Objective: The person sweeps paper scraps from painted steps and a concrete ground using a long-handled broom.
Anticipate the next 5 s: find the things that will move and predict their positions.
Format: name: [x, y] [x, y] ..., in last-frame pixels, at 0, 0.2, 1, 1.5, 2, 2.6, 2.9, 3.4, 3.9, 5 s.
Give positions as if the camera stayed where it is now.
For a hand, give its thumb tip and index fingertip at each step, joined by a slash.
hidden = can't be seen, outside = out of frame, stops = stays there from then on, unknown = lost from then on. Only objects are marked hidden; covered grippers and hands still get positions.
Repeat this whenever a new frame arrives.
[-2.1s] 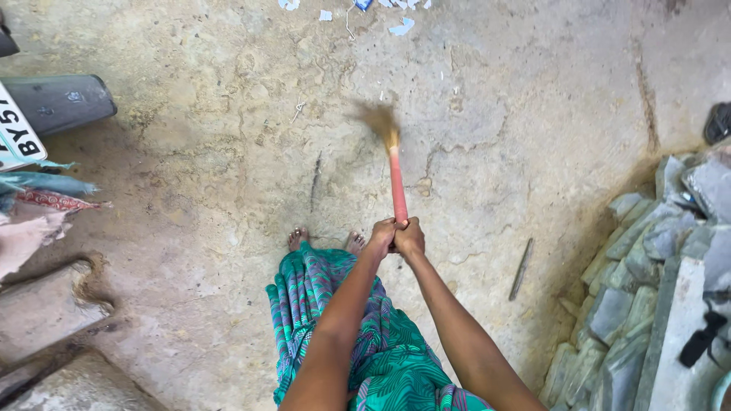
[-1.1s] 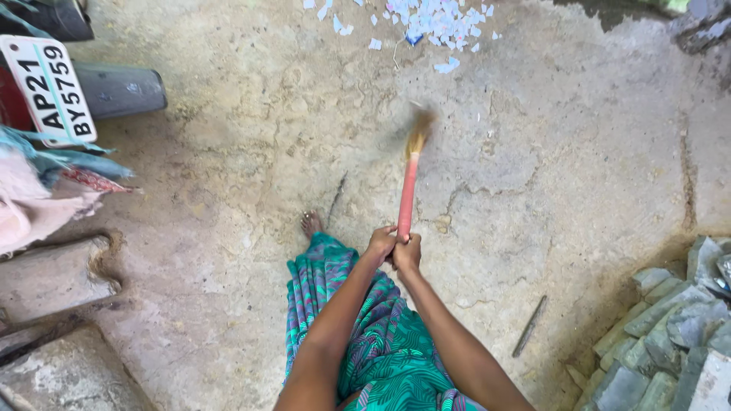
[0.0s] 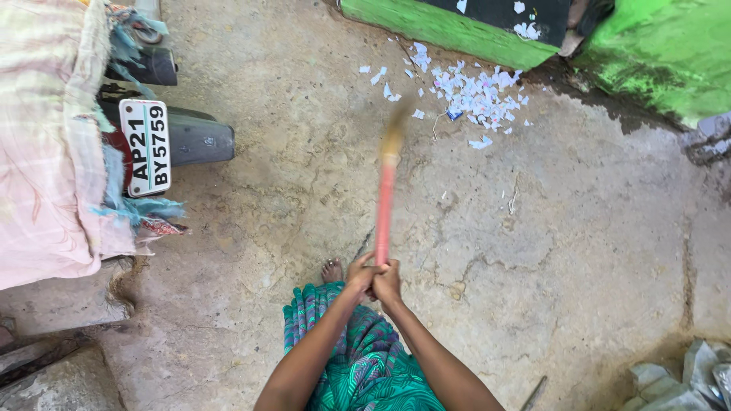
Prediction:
grass broom with pink handle: [386, 188] [308, 187] [281, 130] [339, 131] [302, 97] [362, 98] [300, 63] [395, 46] [342, 3] outside
pile of white paper scraps: [474, 95] [474, 95] [474, 95] [474, 95] [474, 95] [438, 51] [440, 50] [446, 58] [451, 65] [451, 65]
left hand: [386, 267]/[376, 252] [346, 246]/[334, 239] [307, 200]/[300, 195] [337, 186]/[333, 179] [325, 157]/[319, 154] [344, 163]/[340, 153] [323, 124]/[322, 124] [352, 98]/[358, 94] [337, 77]/[337, 80] [390, 43]/[386, 50]
right hand: [372, 268]/[382, 263] [340, 250]/[345, 248] [297, 203]/[296, 207] [327, 182]/[322, 190] [318, 162]/[314, 162] [327, 165]/[327, 165] [313, 132]/[314, 126] [334, 99]/[350, 99] [327, 80]/[327, 78] [382, 47]/[381, 47]

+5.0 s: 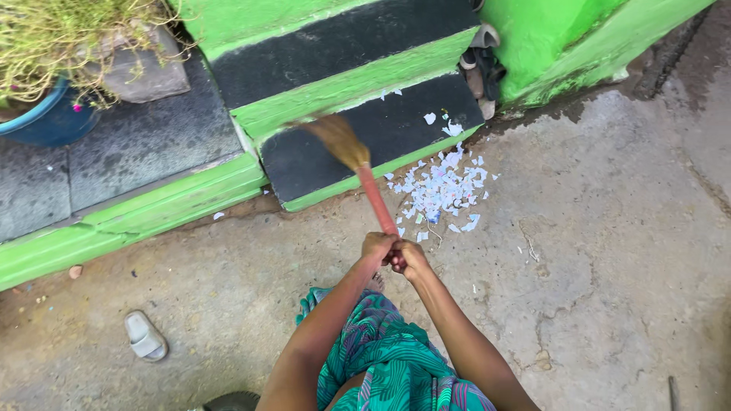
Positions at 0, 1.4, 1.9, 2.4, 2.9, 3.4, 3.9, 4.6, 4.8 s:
grass broom with pink handle: [369, 185] [385, 127] [399, 138] [385, 146] [424, 181] [430, 227] [332, 234] [370, 218] [403, 224]
left hand: [397, 236]/[397, 243] [372, 188]/[369, 176] [382, 187]/[386, 185] [378, 214]/[377, 207] [402, 249]/[398, 233] [427, 302]/[424, 297] [374, 279]/[374, 296] [382, 265]/[379, 270] [402, 270]/[400, 272]
right hand: [394, 245]/[393, 246] [370, 191]/[377, 190] [378, 188]/[377, 190] [373, 216]/[376, 213] [395, 251]/[400, 245] [423, 298]/[419, 287] [368, 287]/[359, 284] [377, 269]/[369, 268] [396, 273]/[390, 272]

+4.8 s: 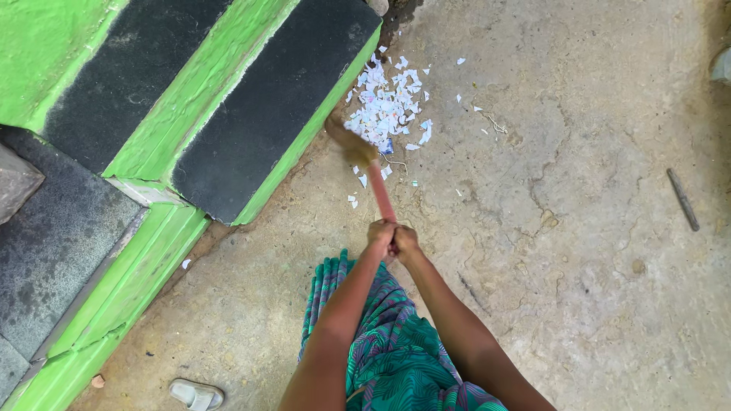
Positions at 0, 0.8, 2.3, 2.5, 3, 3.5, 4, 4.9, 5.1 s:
grass broom with pink handle: [375, 177] [369, 190] [348, 261] [390, 215] [453, 180] [396, 215] [426, 187] [479, 178] [432, 216]
pile of white paper scraps: [385, 108] [410, 95] [449, 84] [449, 84] [471, 75] [497, 69] stops
left hand: [398, 222]/[397, 225] [408, 229]/[408, 232] [406, 277]/[407, 287] [436, 260]/[440, 265] [482, 261]/[462, 241] [446, 243]/[445, 246] [493, 257]/[471, 246] [523, 254]/[506, 242] [508, 250]/[508, 258]
right hand: [393, 228]/[387, 230] [403, 234]/[398, 238] [399, 285]/[397, 279] [430, 262]/[430, 259] [476, 264]/[480, 255] [441, 258]/[441, 248] [488, 265]/[483, 248] [524, 266]/[523, 247] [505, 257]/[495, 251]

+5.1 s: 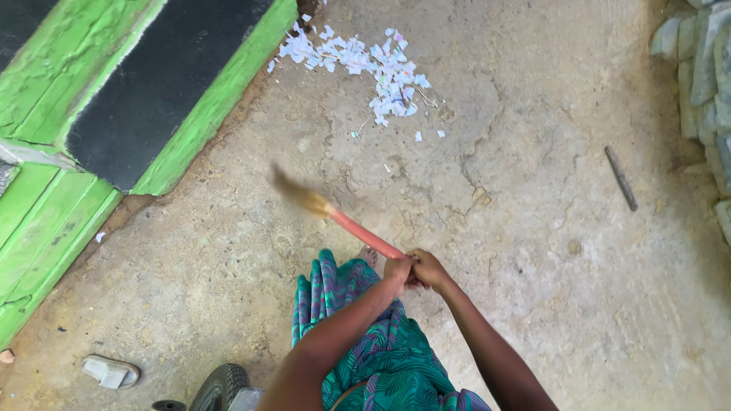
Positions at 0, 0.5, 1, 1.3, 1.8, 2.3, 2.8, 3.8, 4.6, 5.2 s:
grass broom with pink handle: [345, 220] [398, 166] [306, 206] [313, 207] [398, 151] [342, 173] [317, 127] [337, 140] [325, 100] [324, 91]
pile of white paper scraps: [371, 66] [371, 71] [375, 68] [375, 68] [356, 66] [371, 60] [363, 68] [363, 75] [388, 66] [378, 55]
left hand: [418, 258]/[418, 266] [420, 224]/[413, 227] [361, 254]/[353, 256] [358, 236]/[355, 239] [412, 221]/[401, 208] [383, 220]/[383, 228] [332, 201]/[328, 187] [341, 182]/[343, 184] [327, 138]/[330, 142] [326, 138]/[330, 137]
right hand: [411, 265]/[404, 259] [411, 223]/[417, 219] [353, 259]/[347, 256] [351, 242]/[347, 246] [406, 221]/[407, 214] [376, 225]/[369, 226] [326, 204]/[323, 192] [336, 186]/[331, 188] [324, 143]/[325, 146] [325, 141]/[326, 141]

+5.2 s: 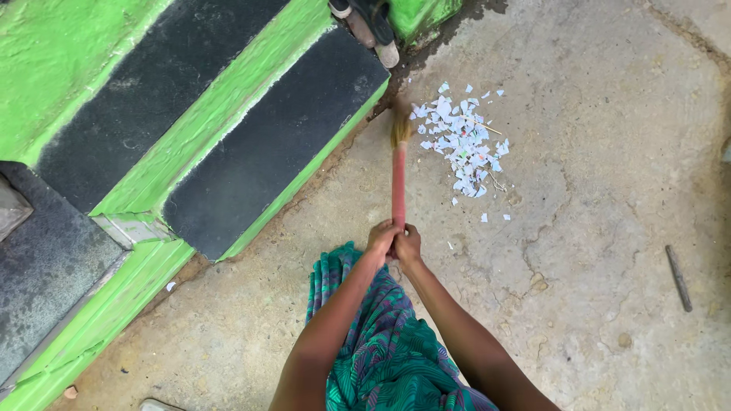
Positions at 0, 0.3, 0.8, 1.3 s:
grass broom with pink handle: [399, 177] [375, 176] [370, 176] [356, 198]
left hand: [399, 227]/[402, 225] [395, 218]/[396, 220] [382, 222]/[383, 218] [362, 245]/[361, 237]
right hand: [396, 228]/[395, 225] [392, 219]/[387, 220] [377, 221]/[378, 218] [359, 246]/[360, 238]

